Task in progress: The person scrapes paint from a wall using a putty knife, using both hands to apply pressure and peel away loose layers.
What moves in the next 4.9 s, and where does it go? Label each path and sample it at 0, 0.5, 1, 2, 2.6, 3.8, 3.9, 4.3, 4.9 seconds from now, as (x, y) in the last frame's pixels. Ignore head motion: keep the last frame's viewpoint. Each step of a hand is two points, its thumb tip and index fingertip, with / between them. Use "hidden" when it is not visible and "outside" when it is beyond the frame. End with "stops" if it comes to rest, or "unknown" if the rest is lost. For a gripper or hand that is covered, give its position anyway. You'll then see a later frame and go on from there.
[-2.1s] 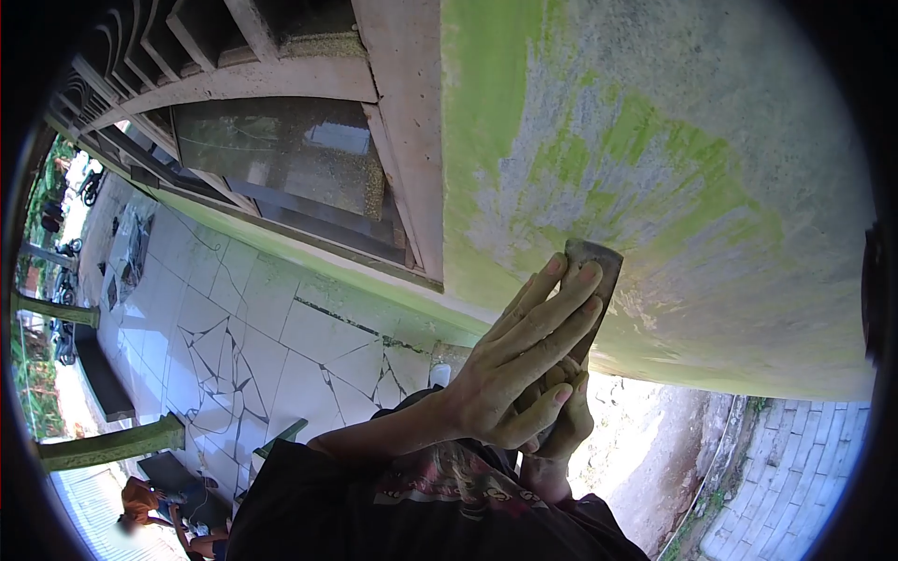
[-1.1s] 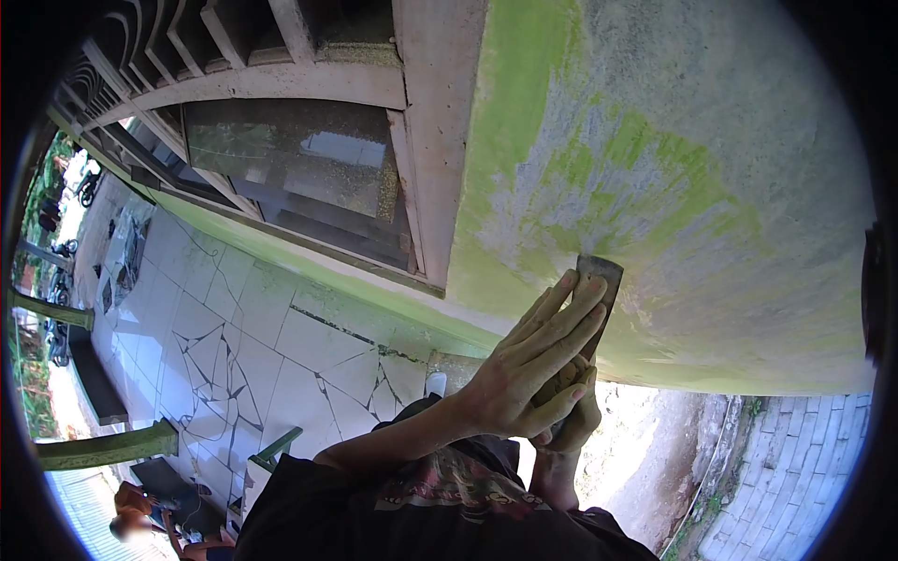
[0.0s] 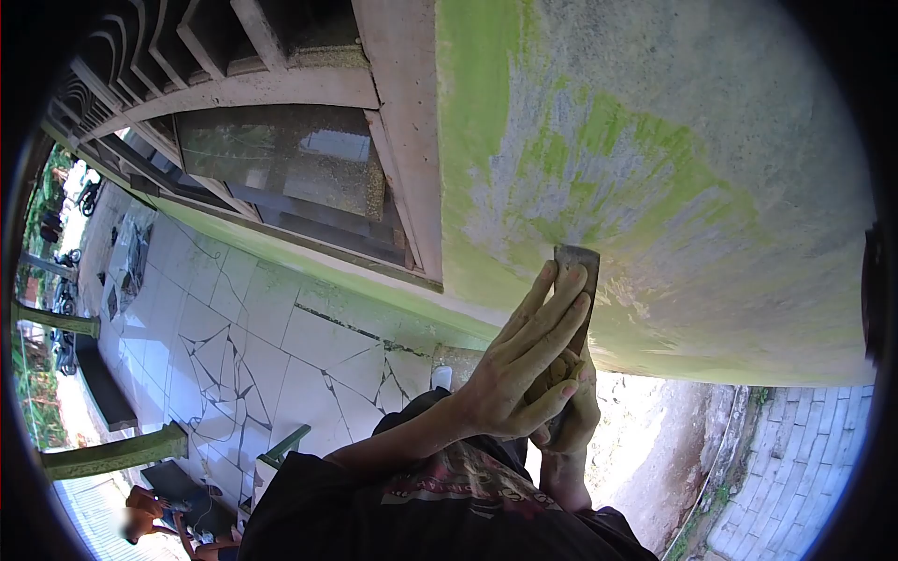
left hand: (574, 380)/(584, 298) (569, 371)/(581, 285) (553, 364)/(573, 282) (562, 377)/(590, 292) (558, 372)/(589, 285) (555, 368)/(579, 296) (553, 372)/(572, 298) stops
right hand: (582, 354)/(548, 303) (591, 349)/(552, 307) (584, 346)/(549, 304) (597, 356)/(551, 343) (602, 349)/(552, 343) (589, 354)/(551, 315) (579, 354)/(541, 316) (590, 360)/(546, 332) (588, 353)/(551, 318)

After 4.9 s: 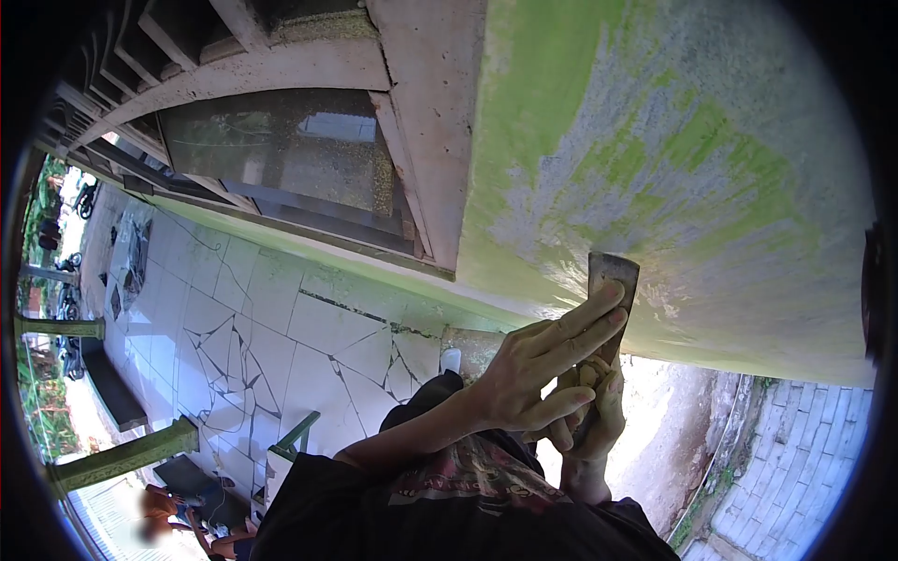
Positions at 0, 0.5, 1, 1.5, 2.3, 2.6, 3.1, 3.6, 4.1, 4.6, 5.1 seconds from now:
left hand: (589, 391)/(612, 308) (589, 402)/(618, 311) (572, 388)/(609, 298) (568, 378)/(606, 296) (572, 376)/(598, 297) (578, 370)/(603, 300) (586, 382)/(604, 322) (592, 386)/(596, 317) (593, 373)/(593, 304) (598, 374)/(605, 312) (584, 372)/(596, 307)
right hand: (621, 364)/(580, 322) (620, 373)/(582, 327) (613, 374)/(566, 349) (611, 369)/(579, 310) (613, 362)/(578, 307) (614, 362)/(571, 308) (621, 364)/(594, 322) (602, 368)/(572, 330) (602, 362)/(574, 325) (614, 368)/(582, 323) (614, 363)/(580, 320)

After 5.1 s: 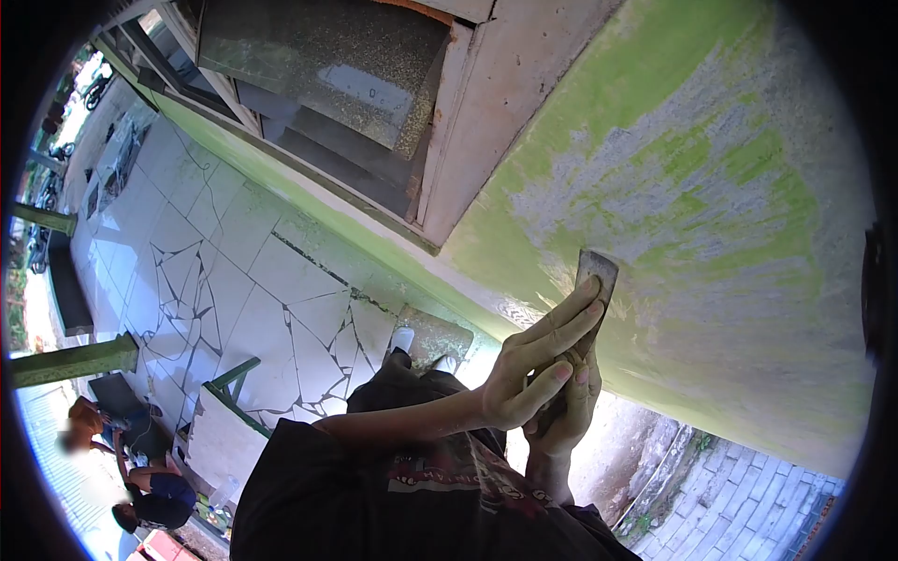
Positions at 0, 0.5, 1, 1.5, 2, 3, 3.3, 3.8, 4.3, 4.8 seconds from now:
metal putty knife: (581, 323) (576, 316) (581, 324) (583, 333) (571, 328) (573, 341) (575, 344) (572, 329) stops
left hand: (566, 368)/(595, 305) (558, 361)/(585, 291) (564, 364)/(590, 301) (565, 376)/(596, 312) (556, 382)/(588, 303) (569, 386)/(579, 311) (558, 300)/(591, 318) (573, 286)/(585, 362) (569, 288)/(581, 358) (578, 288)/(579, 359)
right hand: (596, 367)/(567, 319) (576, 357)/(556, 312) (592, 361)/(562, 311) (589, 375)/(561, 327) (576, 371)/(557, 322) (579, 368)/(567, 322) (581, 372)/(561, 328) (566, 364)/(571, 331) (574, 367)/(568, 334) (571, 368)/(560, 354)

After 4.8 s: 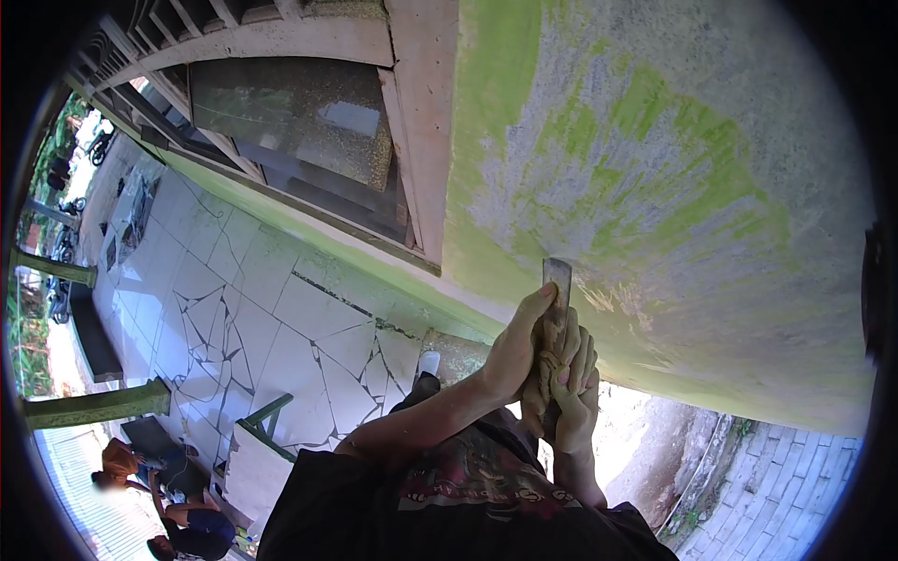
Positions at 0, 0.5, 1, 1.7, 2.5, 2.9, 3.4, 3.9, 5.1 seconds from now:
metal putty knife: (554, 325) (540, 300) (551, 319) (564, 326) (562, 323) (555, 316) (558, 326) (554, 331) (546, 331)
left hand: (549, 284)/(561, 354) (523, 263)/(552, 319) (538, 279)/(559, 341) (555, 289)/(564, 356) (553, 277)/(565, 350) (541, 271)/(559, 348) (551, 283)/(562, 351) (552, 288)/(559, 357) (544, 290)/(555, 355)
right hand: (559, 364)/(549, 352) (546, 351)/(534, 347) (551, 367)/(546, 335) (552, 369)/(548, 357) (567, 366)/(554, 337) (556, 357)/(548, 336) (558, 365)/(546, 334) (552, 376)/(540, 356) (550, 371)/(538, 346)

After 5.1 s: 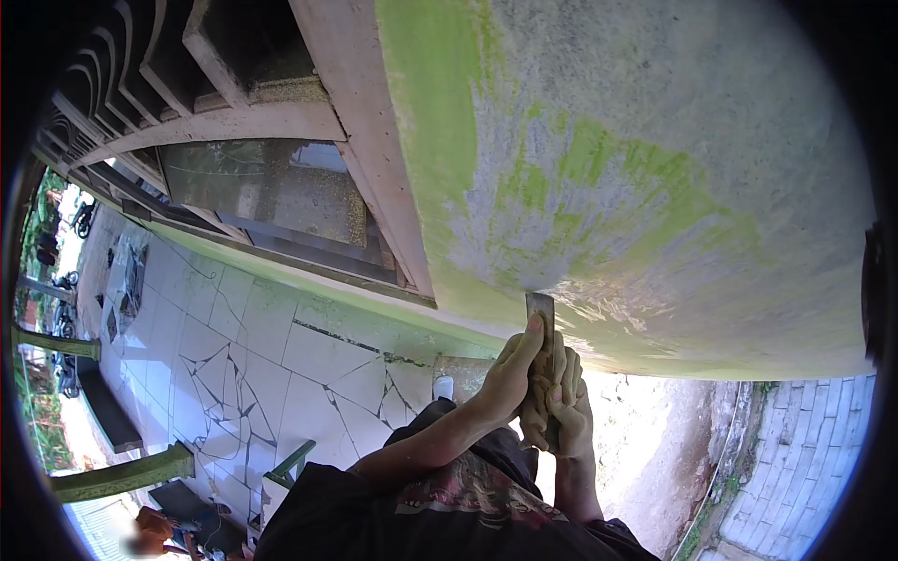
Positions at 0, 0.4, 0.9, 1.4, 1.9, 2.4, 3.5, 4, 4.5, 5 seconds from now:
left hand: (533, 316)/(555, 375) (539, 321)/(563, 374) (530, 312)/(552, 366) (543, 318)/(565, 369) (545, 321)/(563, 375) (537, 316)/(563, 370) (533, 316)/(557, 365) (531, 310)/(556, 358) (526, 300)/(552, 354) (527, 302)/(547, 364)
right hand: (553, 388)/(539, 366) (558, 385)/(546, 375) (556, 377)/(547, 348) (560, 379)/(543, 369) (566, 387)/(548, 384) (570, 370)/(552, 365) (564, 371)/(552, 373) (562, 368)/(546, 368) (563, 361)/(539, 358) (554, 373)/(533, 376)

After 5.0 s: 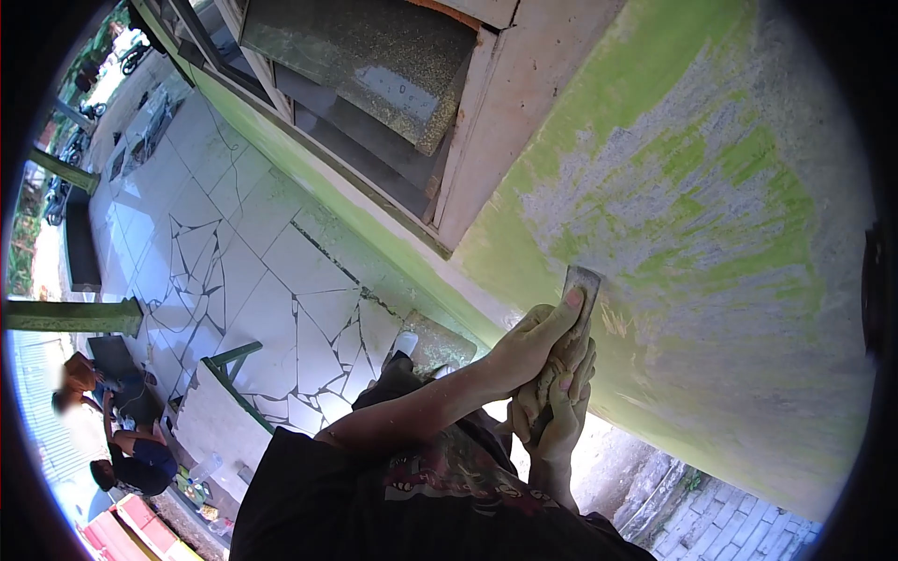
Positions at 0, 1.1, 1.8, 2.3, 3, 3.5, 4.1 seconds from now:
metal putty knife: (571, 332) (569, 328) (575, 333) (575, 317) (575, 317) (560, 323) (559, 308)
left hand: (573, 281)/(563, 352) (582, 263)/(565, 350) (588, 285)/(573, 363) (582, 271)/(565, 353) (586, 263)/(568, 353) (574, 265)/(555, 345) (570, 263)/(556, 343)
right hand: (562, 365)/(538, 360) (571, 360)/(568, 318) (579, 371)/(571, 328) (568, 367)/(563, 328) (575, 361)/(572, 322) (553, 354)/(547, 323) (559, 349)/(543, 314)

